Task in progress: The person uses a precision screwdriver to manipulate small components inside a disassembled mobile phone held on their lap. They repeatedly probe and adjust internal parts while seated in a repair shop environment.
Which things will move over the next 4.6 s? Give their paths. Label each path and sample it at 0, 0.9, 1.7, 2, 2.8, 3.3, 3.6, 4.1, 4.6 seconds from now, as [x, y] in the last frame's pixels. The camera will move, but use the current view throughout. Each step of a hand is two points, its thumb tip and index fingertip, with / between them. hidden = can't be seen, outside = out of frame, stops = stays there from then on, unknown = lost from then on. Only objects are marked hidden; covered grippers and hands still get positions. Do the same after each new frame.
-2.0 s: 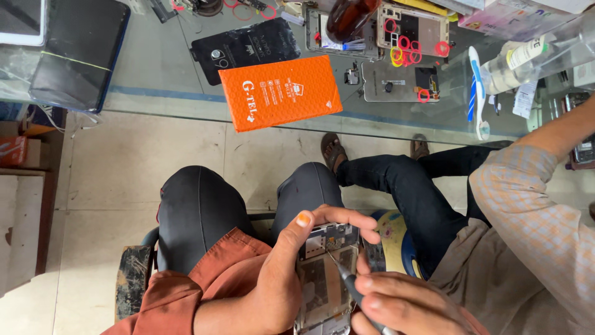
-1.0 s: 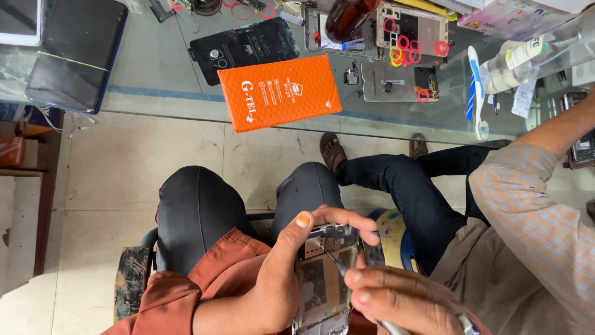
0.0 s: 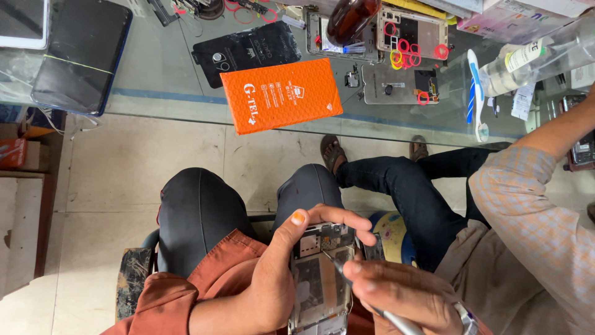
black and silver precision screwdriver: [377, 305] [382, 295] [373, 301] [388, 288] [389, 291] [358, 311] [359, 304] [369, 306] [378, 304]
right hand: [361, 303]/[363, 275] [352, 290]/[377, 260] [359, 304]/[363, 276] [360, 284]/[392, 257] [357, 284]/[384, 263] [344, 308]/[362, 283] [352, 323]/[358, 284] [345, 302]/[362, 270] [349, 298]/[374, 270]

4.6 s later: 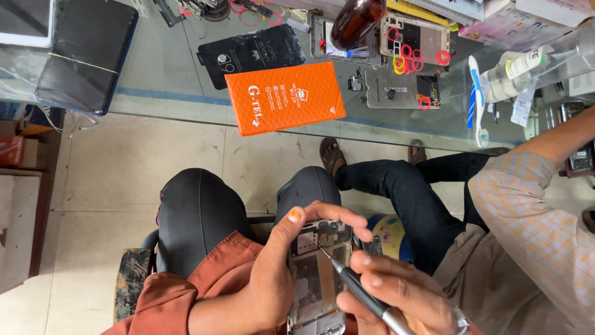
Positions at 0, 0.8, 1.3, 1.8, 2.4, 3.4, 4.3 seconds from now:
disassembled mobile phone: [318, 278] [315, 286] [319, 284] [316, 286] [333, 312] [339, 331] outside
black and silver precision screwdriver: [378, 308] [401, 296] [430, 282] [426, 227] [433, 248] [434, 301] outside
left hand: [295, 209]/[354, 224] [294, 212]/[354, 230] [298, 205]/[363, 231] [312, 233]/[346, 240] [339, 285]/[351, 270] [344, 300]/[351, 297] [352, 318]/[357, 312]
right hand: [349, 301]/[375, 273] [361, 278]/[384, 266] [378, 277]/[399, 256] [397, 245]/[496, 208] [408, 266]/[491, 231] [401, 305]/[494, 308] [413, 330]/[475, 320]

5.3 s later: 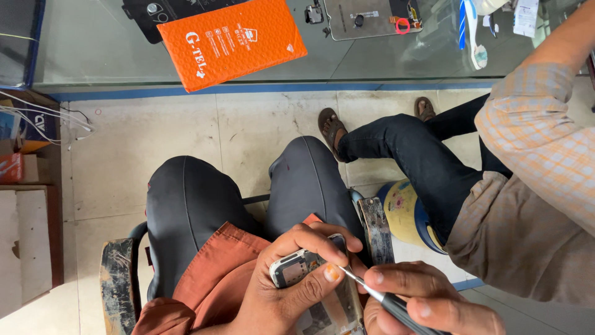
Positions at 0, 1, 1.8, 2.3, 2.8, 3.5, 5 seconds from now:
disassembled mobile phone: [321, 292] [321, 289] [323, 292] [319, 292] [317, 295] [308, 299] [306, 295]
black and silver precision screwdriver: [420, 322] [442, 266] [447, 308] [456, 289] [459, 287] [450, 275] [419, 273]
left hand: [335, 270]/[340, 262] [335, 262]/[340, 252] [340, 267]/[343, 259] [335, 272]/[341, 251] [291, 266]/[334, 240] [246, 229]/[330, 248] [257, 225]/[330, 245]
right hand: [396, 307]/[408, 257] [404, 256]/[540, 281] [405, 263]/[424, 259] [426, 277]/[377, 267] [406, 291]/[536, 292] [396, 276]/[532, 274] [380, 276]/[513, 275]

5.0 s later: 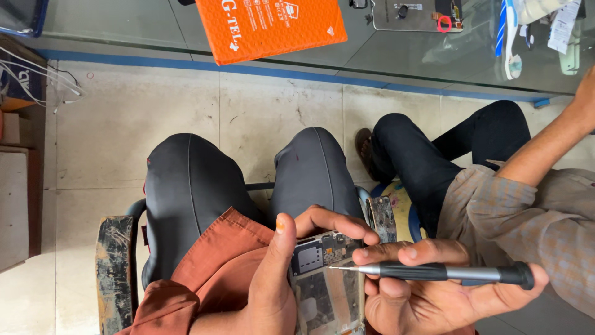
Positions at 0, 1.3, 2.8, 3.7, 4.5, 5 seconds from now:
black and silver precision screwdriver: [435, 272] [436, 290] [416, 315] [391, 298] [382, 297] [378, 288]
right hand: [395, 272]/[530, 280] [416, 266]/[376, 259] [370, 285]/[405, 277] [352, 299]/[369, 264] [358, 298]/[369, 262] [365, 302]/[373, 264]

